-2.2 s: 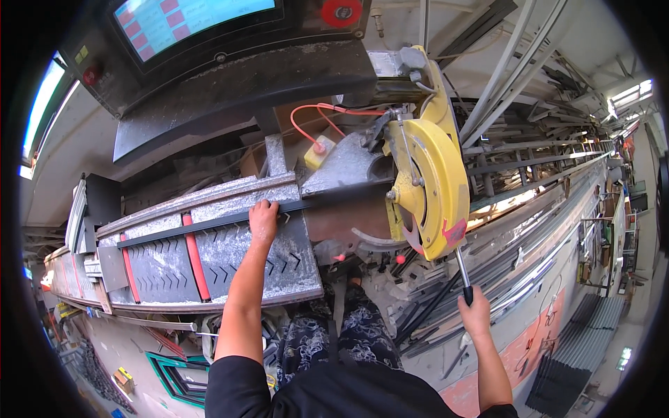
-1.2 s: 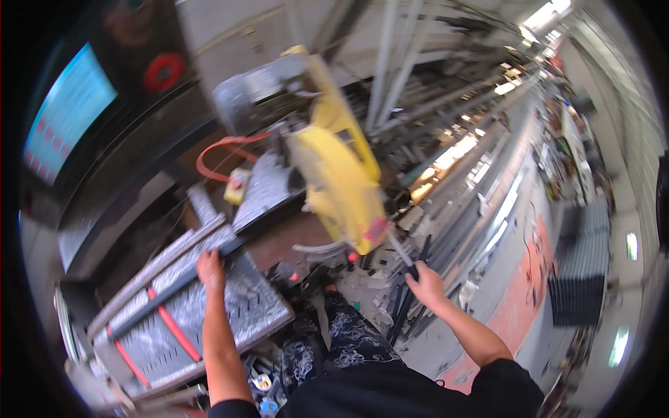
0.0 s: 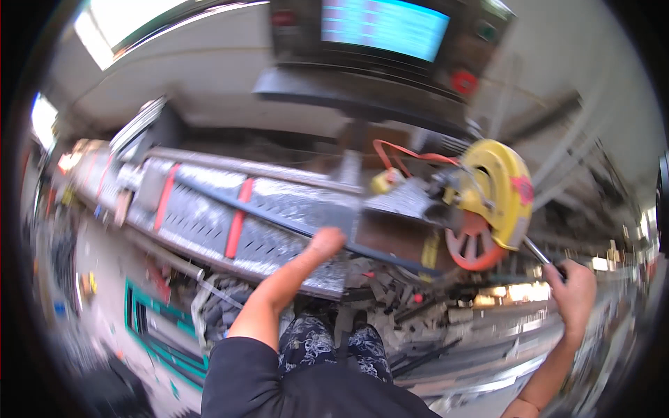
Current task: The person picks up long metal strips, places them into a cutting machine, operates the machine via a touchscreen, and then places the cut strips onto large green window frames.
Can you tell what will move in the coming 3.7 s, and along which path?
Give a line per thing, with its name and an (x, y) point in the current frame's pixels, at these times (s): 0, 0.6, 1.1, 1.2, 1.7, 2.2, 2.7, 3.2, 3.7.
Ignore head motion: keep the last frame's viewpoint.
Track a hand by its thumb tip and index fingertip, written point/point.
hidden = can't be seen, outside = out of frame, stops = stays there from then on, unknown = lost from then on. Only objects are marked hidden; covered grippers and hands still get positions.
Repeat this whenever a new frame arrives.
yellow miter saw head with lever handle: (493, 199) (484, 217) (484, 217) (484, 217) hidden hidden hidden hidden hidden
long dark gray metal strip: (287, 224) (298, 344) (196, 374) (180, 417) outside (140, 385) (153, 373) (168, 375) (184, 382)
long dark gray metal strip: (287, 227) (310, 306) (205, 341) (186, 383) outside outside (169, 411) (193, 412) (208, 409)
left hand: (336, 245)/(335, 244) (397, 346)/(402, 334) (239, 401)/(228, 403) (222, 403)/(214, 399) outside outside (179, 412)/(184, 412) (206, 417)/outside (219, 414)/(222, 417)
right hand: (549, 268)/(559, 276) (424, 365)/(430, 335) (346, 377)/(346, 369) (312, 396)/(317, 390) (224, 411)/(224, 404) (180, 378)/(187, 376) (195, 377)/(204, 379) (205, 380)/(213, 382) (211, 381)/(218, 382)

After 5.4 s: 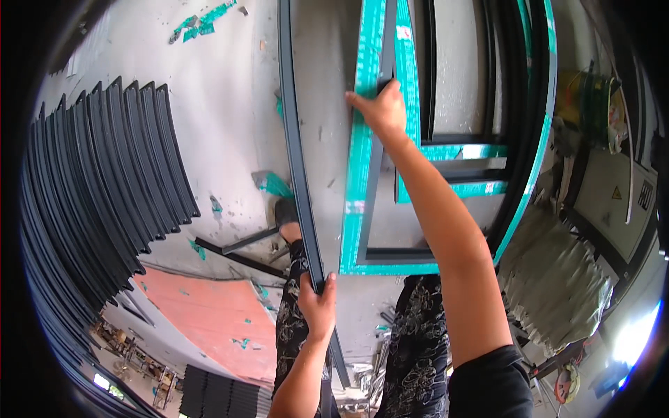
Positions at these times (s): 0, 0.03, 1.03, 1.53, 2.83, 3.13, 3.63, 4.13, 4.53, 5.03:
long dark gray metal strip: (387, 57) (388, 50) (397, 32) (402, 24) stops
long dark gray metal strip: (296, 157) (295, 151) (384, 48) (555, 130) (516, 134) (529, 106) (534, 103) (524, 102) (493, 126) (501, 135)
left hand: (328, 277)/(320, 278) (330, 276)/(322, 277) (375, 260)/(373, 254) (545, 204)/(532, 203) (497, 231)/(489, 230) (509, 202)/(504, 201) (509, 201)/(505, 201) (501, 180)/(497, 180) (490, 167)/(483, 164) (500, 164)/(495, 162)
right hand: (348, 103)/(385, 95) (350, 86)/(389, 80) (394, 295)/(410, 272) (459, 311)/(469, 303) (485, 293)/(484, 297) (507, 235)/(505, 245) (505, 232)/(502, 238) (496, 209)/(495, 218) (463, 275)/(469, 266) (489, 252)/(504, 244)

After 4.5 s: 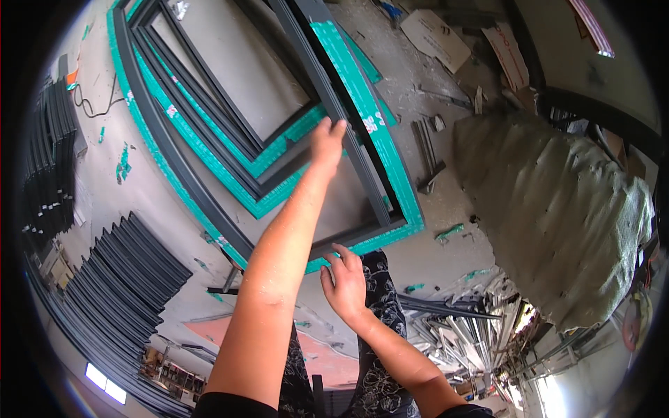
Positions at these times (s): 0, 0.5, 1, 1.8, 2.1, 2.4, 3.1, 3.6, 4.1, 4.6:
long dark gray metal strip: (319, 78) (325, 81) (329, 82) (323, 45) (335, 57) (329, 83) (308, 62) (329, 50) (286, 20) (286, 20)
bundle of long red strips: (587, 21) (587, 21) (587, 21) (587, 21) (587, 21) (587, 21) (587, 21) outside (446, 34) (149, 218)
left hand: (342, 121)/(342, 121) (344, 112)/(346, 111) (354, 111)/(350, 111) (365, 128)/(351, 134) (370, 125)/(356, 127) (359, 128)/(348, 131) (352, 127)/(343, 127) (372, 125)/(355, 126) (318, 97)/(344, 80) (271, 278)/(274, 262)
right hand: (326, 269)/(329, 256) (401, 216)/(419, 197) (383, 202)/(407, 182) (294, 32)/(326, 13) (312, 25)/(339, 16) (446, 156)/(449, 154) unknown

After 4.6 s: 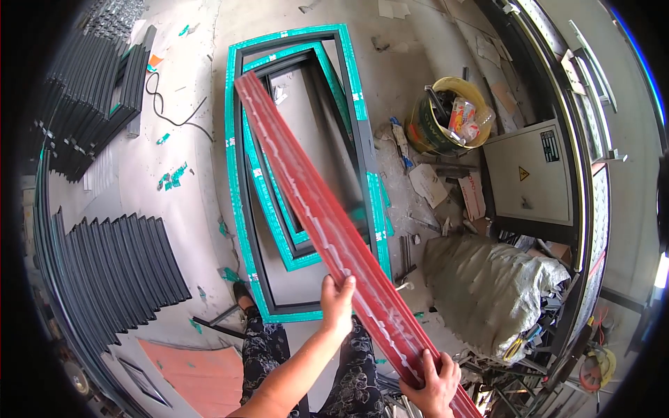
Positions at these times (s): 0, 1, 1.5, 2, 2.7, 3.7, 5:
bundle of long red strips: (329, 230) (463, 170) (495, 149) (462, 80) (462, 80) (462, 80) hidden
long dark gray metal strip: hidden (112, 376) (112, 376) (108, 351) outside (574, 347) (583, 293)
long dark gray metal strip: hidden (111, 377) (111, 377) (108, 353) outside (574, 349) (583, 296)
left hand: (352, 276)/(348, 274) (402, 331)/(397, 328) (265, 393)/(256, 390) (152, 386)/(149, 384) outside (552, 370)/(546, 367) (575, 307)/(578, 305)
right hand: (408, 382)/(432, 350) (478, 284)/(499, 260) (506, 161)/(513, 155) (341, 368)/(345, 360) outside outside (577, 352)/(579, 351)

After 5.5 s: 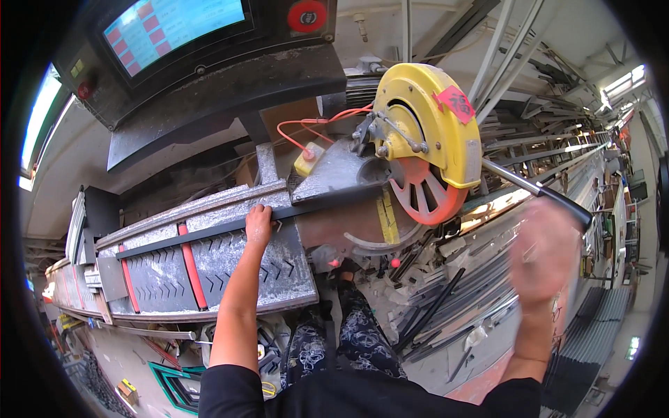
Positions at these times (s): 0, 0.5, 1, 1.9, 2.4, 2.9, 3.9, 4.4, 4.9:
yellow miter saw head with lever handle: (429, 131) (429, 138) (419, 190) (395, 191) (438, 145) (423, 126) (423, 126) hidden hidden
long dark gray metal strip: (243, 223) (258, 217) (253, 218) (254, 216) (250, 218) (320, 265) outside outside outside
long dark gray metal strip: (243, 227) (259, 221) (254, 223) (254, 220) (251, 222) (322, 271) outside outside outside
left hand: (275, 225)/(270, 215) (292, 217)/(288, 207) (293, 218)/(290, 208) (289, 216)/(285, 207) (285, 219)/(281, 209) (338, 275)/(324, 263) (363, 372)/(350, 369) (357, 409)/(349, 406) outside
right hand: (520, 232)/(525, 219) (540, 219)/(542, 215) (449, 299)/(458, 297) (424, 286)/(431, 290) (509, 242)/(519, 231) (466, 113)/(461, 104) (455, 167)/(452, 158) outside outside

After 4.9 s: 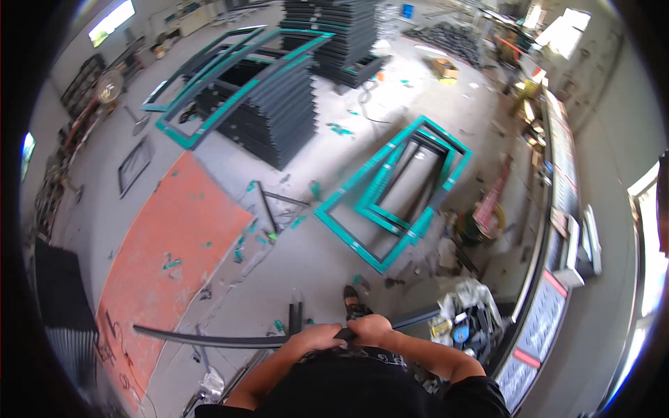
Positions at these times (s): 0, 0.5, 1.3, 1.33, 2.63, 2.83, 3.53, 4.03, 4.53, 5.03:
long dark gray metal strip: (277, 341) (211, 232) (112, 160) (110, 157) (185, 74) (190, 71) (190, 74) (190, 78) stops
long dark gray metal strip: (277, 345) (211, 236) (110, 163) (108, 159) (120, 94) (145, 87) (176, 79) (173, 84) stops
left hand: (345, 344)/(337, 334) (202, 267)/(195, 267) (140, 163)/(142, 163) (139, 159)/(141, 159) (122, 101)/(121, 105) (141, 102)/(140, 103) (163, 95)/(164, 96) stops
right hand: (352, 343)/(355, 333) (296, 254)/(311, 246) (155, 170)/(164, 177) (153, 166)/(161, 173) (179, 87)/(180, 93) (185, 82)/(185, 88) (180, 86)/(179, 92) stops

